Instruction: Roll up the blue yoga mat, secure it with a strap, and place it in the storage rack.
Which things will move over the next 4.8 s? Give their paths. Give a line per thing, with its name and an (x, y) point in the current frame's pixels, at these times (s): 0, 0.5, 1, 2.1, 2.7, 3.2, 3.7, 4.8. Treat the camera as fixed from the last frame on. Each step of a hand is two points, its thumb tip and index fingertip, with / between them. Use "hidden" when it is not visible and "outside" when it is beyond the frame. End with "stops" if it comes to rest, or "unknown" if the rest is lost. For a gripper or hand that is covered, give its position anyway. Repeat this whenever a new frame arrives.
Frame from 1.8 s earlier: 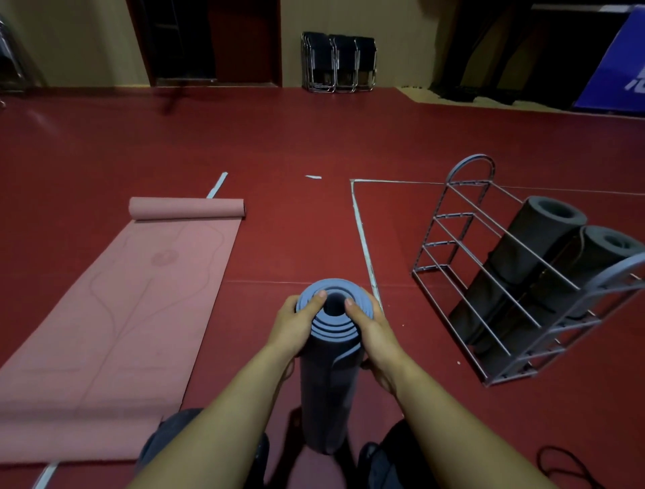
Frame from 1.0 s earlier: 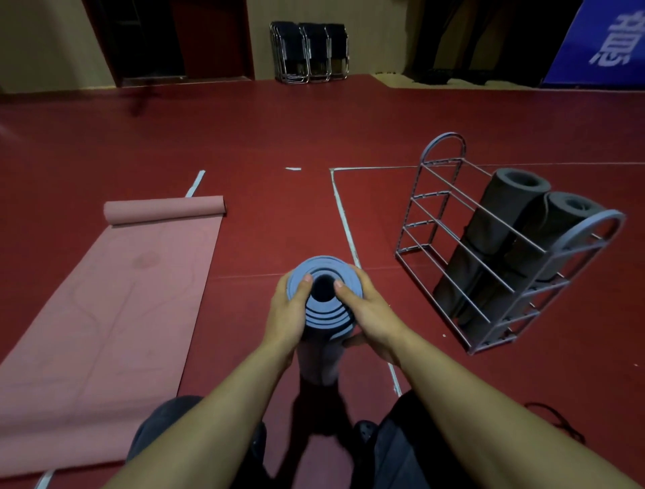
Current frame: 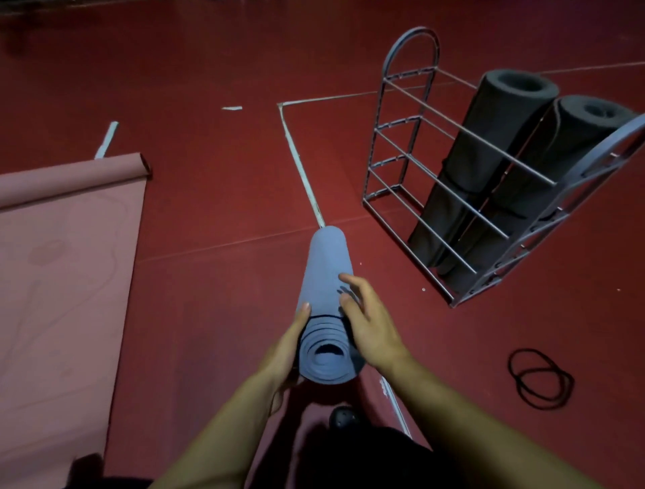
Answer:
blue yoga mat: (329, 302) (365, 311) (392, 314) (390, 310) (337, 293) (233, 396) (230, 397) (220, 367)
black elastic loop strap: (542, 382) (542, 382) (542, 382) (479, 358) (396, 283) (296, 410) (184, 243) (185, 293)
left hand: (314, 299)/(328, 323) (393, 356)/(402, 361) (451, 368)/(425, 370) (428, 339)/(418, 347) (297, 246)/(322, 255) (208, 277)/(220, 273) (211, 280)/(138, 227) (165, 284)/(170, 305)
right hand: (341, 297)/(337, 278) (400, 322)/(393, 319) (492, 361)/(499, 363) (441, 358)/(437, 351) (367, 249)/(381, 305) (233, 262)/(298, 317) (228, 219)/(216, 222) (232, 281)/(276, 291)

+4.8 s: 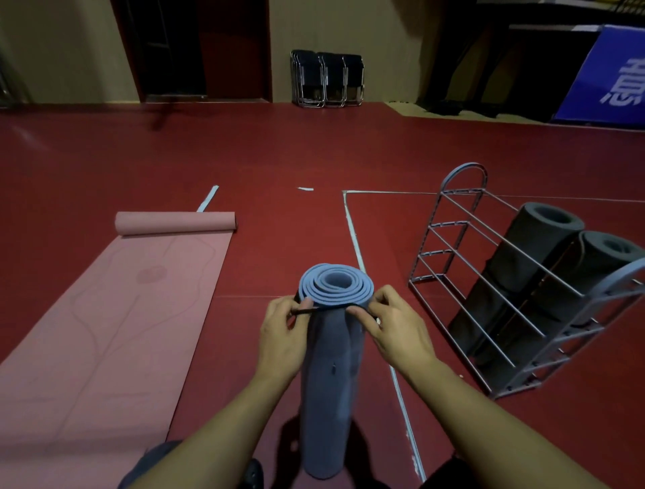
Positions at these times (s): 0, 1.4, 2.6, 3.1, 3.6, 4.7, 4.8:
blue yoga mat: (332, 365) (337, 361) (332, 331) (311, 332) (319, 330) (332, 326) (330, 322)
black elastic loop strap: (331, 309) (338, 357) (347, 360) (309, 369) (318, 369) (327, 373) (327, 367)
left hand: (308, 304)/(308, 317) (299, 321)/(300, 327) (328, 326)/(308, 315) (272, 288)/(279, 299) (283, 312)/(299, 316) (281, 283)/(294, 288) (295, 274)/(302, 274)
right hand: (353, 309)/(369, 325) (368, 318)/(376, 324) (366, 295)/(347, 296) (339, 302)/(339, 307) (373, 322)/(352, 328) (382, 288)/(366, 288) (369, 275)/(357, 275)

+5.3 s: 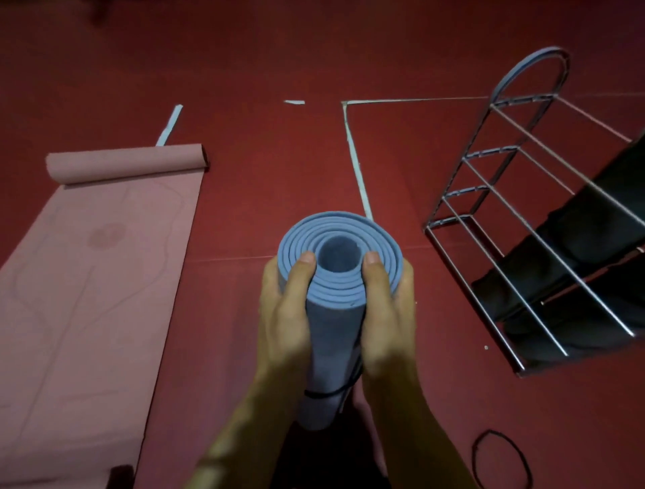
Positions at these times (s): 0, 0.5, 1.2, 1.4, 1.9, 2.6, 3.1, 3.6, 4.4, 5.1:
blue yoga mat: (336, 315) hidden hidden hidden outside outside outside outside outside outside
black elastic loop strap: (333, 392) hidden hidden hidden outside hidden hidden hidden hidden hidden

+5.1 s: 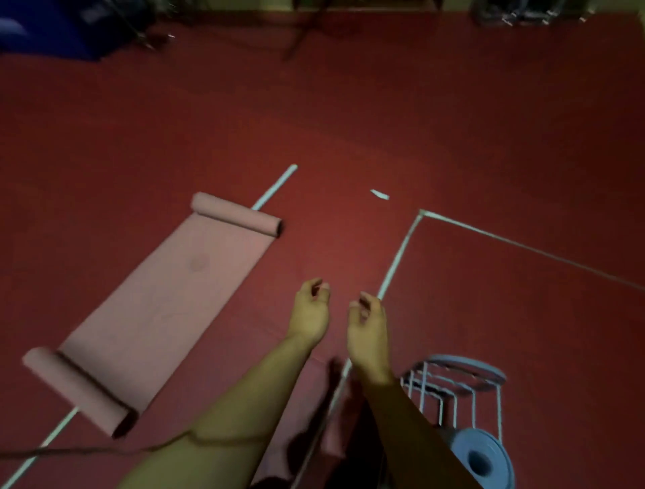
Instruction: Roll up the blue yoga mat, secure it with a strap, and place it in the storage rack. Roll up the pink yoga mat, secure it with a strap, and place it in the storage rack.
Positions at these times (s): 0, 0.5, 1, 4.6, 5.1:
pink yoga mat: (161, 308) (161, 308) (161, 308) (177, 395) (169, 410)
left hand: (324, 287)/(322, 282) outside outside (131, 456)/(120, 452) (100, 488)/(85, 477)
right hand: (351, 302)/(357, 296) (30, 334)/(37, 318) outside (157, 473)/outside outside

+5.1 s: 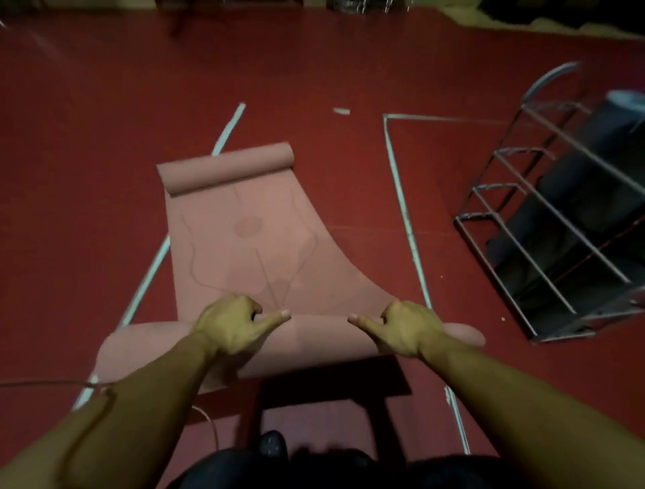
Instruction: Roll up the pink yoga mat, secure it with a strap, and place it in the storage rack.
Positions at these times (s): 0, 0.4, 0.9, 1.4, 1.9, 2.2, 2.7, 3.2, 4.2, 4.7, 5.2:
pink yoga mat: (277, 277) (240, 300) outside outside outside outside outside outside outside outside (326, 483)
left hand: (287, 311)/(242, 328) (250, 335)/(174, 376) outside outside outside outside outside outside outside outside outside
right hand: (350, 317)/(393, 337) (380, 336)/(455, 353) outside outside outside outside outside outside outside outside outside

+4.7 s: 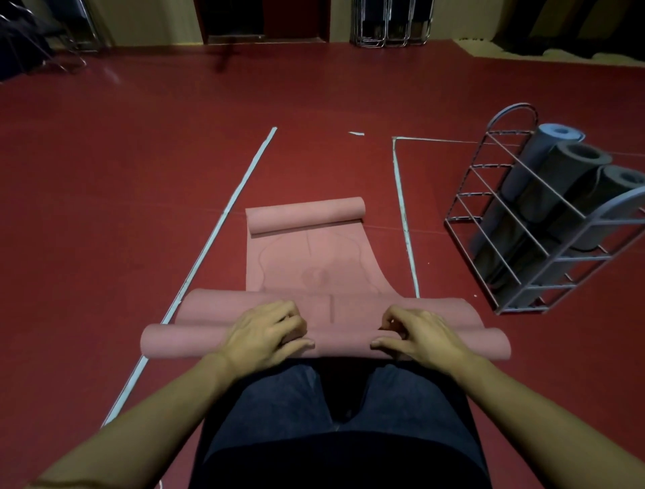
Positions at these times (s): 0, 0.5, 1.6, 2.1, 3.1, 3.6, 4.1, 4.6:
pink yoga mat: (322, 297) (323, 289) (323, 274) (325, 268) (321, 261) stops
left hand: (312, 341)/(297, 330) (309, 330)/(297, 318) (309, 303)/(302, 298) (306, 281)/(287, 293) (315, 271)/(294, 282) (319, 268)/(299, 272) (315, 278)/(295, 282) (318, 278)/(296, 282)
right hand: (372, 342)/(388, 325) (371, 343)/(390, 328) (367, 312)/(391, 312) (365, 289)/(386, 293) (358, 279)/(381, 289) (352, 277)/(373, 278) (350, 278)/(372, 289) (348, 277)/(367, 282)

